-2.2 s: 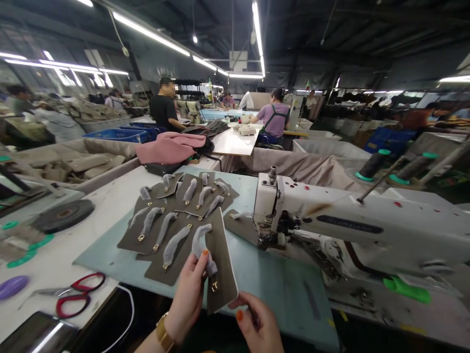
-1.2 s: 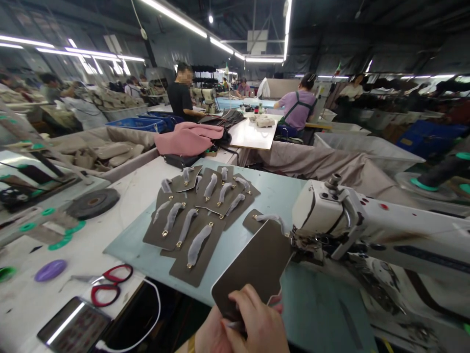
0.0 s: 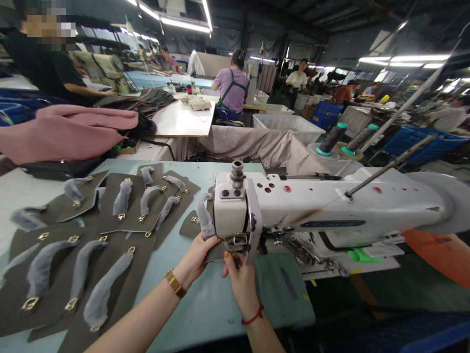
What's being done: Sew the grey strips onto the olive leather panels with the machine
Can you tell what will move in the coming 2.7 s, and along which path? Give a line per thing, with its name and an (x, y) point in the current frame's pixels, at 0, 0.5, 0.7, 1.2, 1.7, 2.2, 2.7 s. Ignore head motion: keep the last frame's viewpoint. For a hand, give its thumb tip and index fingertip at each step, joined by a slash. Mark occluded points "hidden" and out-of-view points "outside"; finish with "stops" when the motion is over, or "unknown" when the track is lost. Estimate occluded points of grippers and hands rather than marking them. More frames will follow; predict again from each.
olive leather panel with grey strip: (211, 230) (216, 227) (217, 224) (218, 230) (215, 227) (214, 222) (214, 220)
left hand: (223, 237)/(223, 233) (227, 236)/(227, 230) (227, 239)/(227, 233) (226, 250)/(224, 253) (225, 251)/(225, 252) (225, 249)/(225, 249) (224, 243)/(223, 246)
right hand: (229, 253)/(227, 272) (230, 251)/(225, 271) (231, 251)/(226, 268) (229, 252)/(225, 262) (230, 251)/(227, 270) (229, 249)/(226, 268) (226, 259)/(223, 278)

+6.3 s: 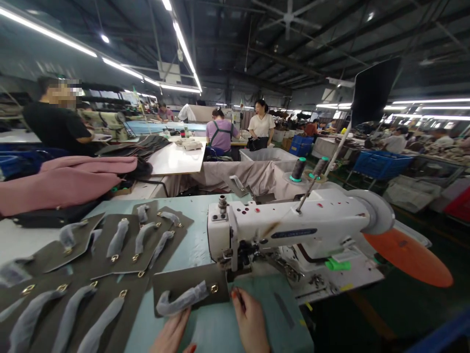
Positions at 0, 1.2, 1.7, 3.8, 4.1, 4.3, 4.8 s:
olive leather panel with grey strip: (191, 289) (188, 294) (186, 293) (186, 274) (186, 274) (194, 283) (188, 281)
small dark thread snips: (242, 303) (232, 286) (234, 302) (230, 282) stops
left hand: (192, 336)/(196, 306) (213, 289)/(217, 268) (210, 287)/(215, 271) unknown
right hand: (235, 293)/(230, 293) (224, 279)/(221, 292) (224, 295)/(220, 309) (222, 273)/(220, 290) (222, 271)/(219, 288) (222, 271)/(219, 288) (223, 272)/(224, 293)

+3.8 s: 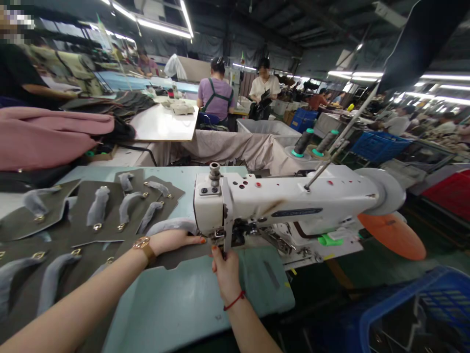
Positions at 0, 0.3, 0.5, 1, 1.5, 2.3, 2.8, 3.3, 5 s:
olive leather panel with grey strip: (176, 245) (176, 245) (185, 254) (179, 252) (179, 251) (176, 252) (177, 254) (176, 255) (179, 277)
small dark thread snips: (223, 254) (224, 253) (223, 254) (223, 253) (224, 252) (228, 253) (229, 258) (229, 282) (215, 256)
right hand: (215, 246)/(212, 260) (215, 244)/(212, 258) (215, 244)/(212, 259) (216, 245)/(216, 263) (217, 244)/(215, 262) (218, 246)/(220, 261) (220, 251)/(221, 267) (220, 274)/(222, 290) (206, 247)/(205, 261)

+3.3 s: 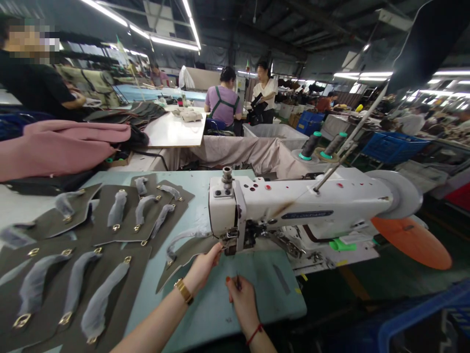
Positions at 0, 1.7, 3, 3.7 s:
olive leather panel with grey strip: (188, 255) (191, 276) (221, 298) (221, 319)
small dark thread snips: (238, 283) (224, 257) (242, 279) (239, 289)
left hand: (221, 241)/(214, 258) (224, 243)/(230, 234) (211, 281)/(212, 255) (221, 268)/(226, 263)
right hand: (229, 276)/(231, 291) (216, 248)/(215, 262) (230, 280)/(234, 290) (226, 283)/(226, 295)

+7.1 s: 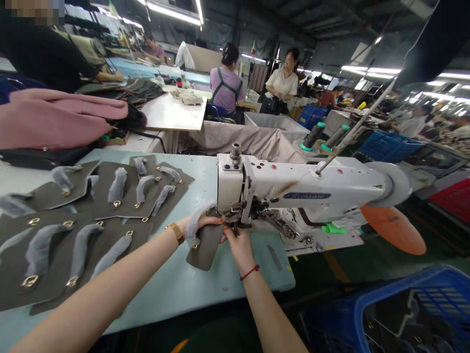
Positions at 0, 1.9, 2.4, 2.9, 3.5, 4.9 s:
olive leather panel with grey strip: (209, 239) (203, 228) (205, 224) (205, 226) (211, 238) (214, 238)
small dark thread snips: hidden (232, 232) (232, 236) (231, 257) (237, 236) (233, 232)
left hand: (224, 221)/(225, 226) (225, 218)/(235, 207) (226, 216)/(231, 211) (225, 215)/(233, 211) (220, 221)/(227, 215) (218, 225)/(223, 225)
right hand: (227, 227)/(223, 238) (225, 225)/(217, 238) (225, 230)/(217, 244) (226, 258)/(220, 266) (230, 232)/(225, 242) (224, 228)/(223, 236)

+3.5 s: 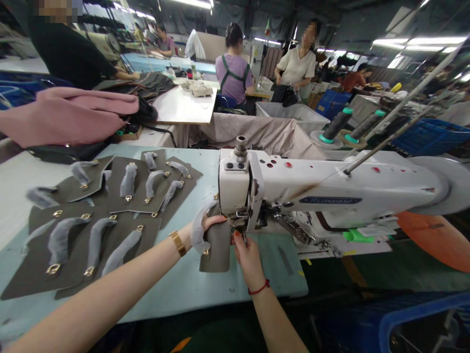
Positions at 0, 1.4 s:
left hand: (226, 222)/(234, 214) (223, 227)/(229, 226)

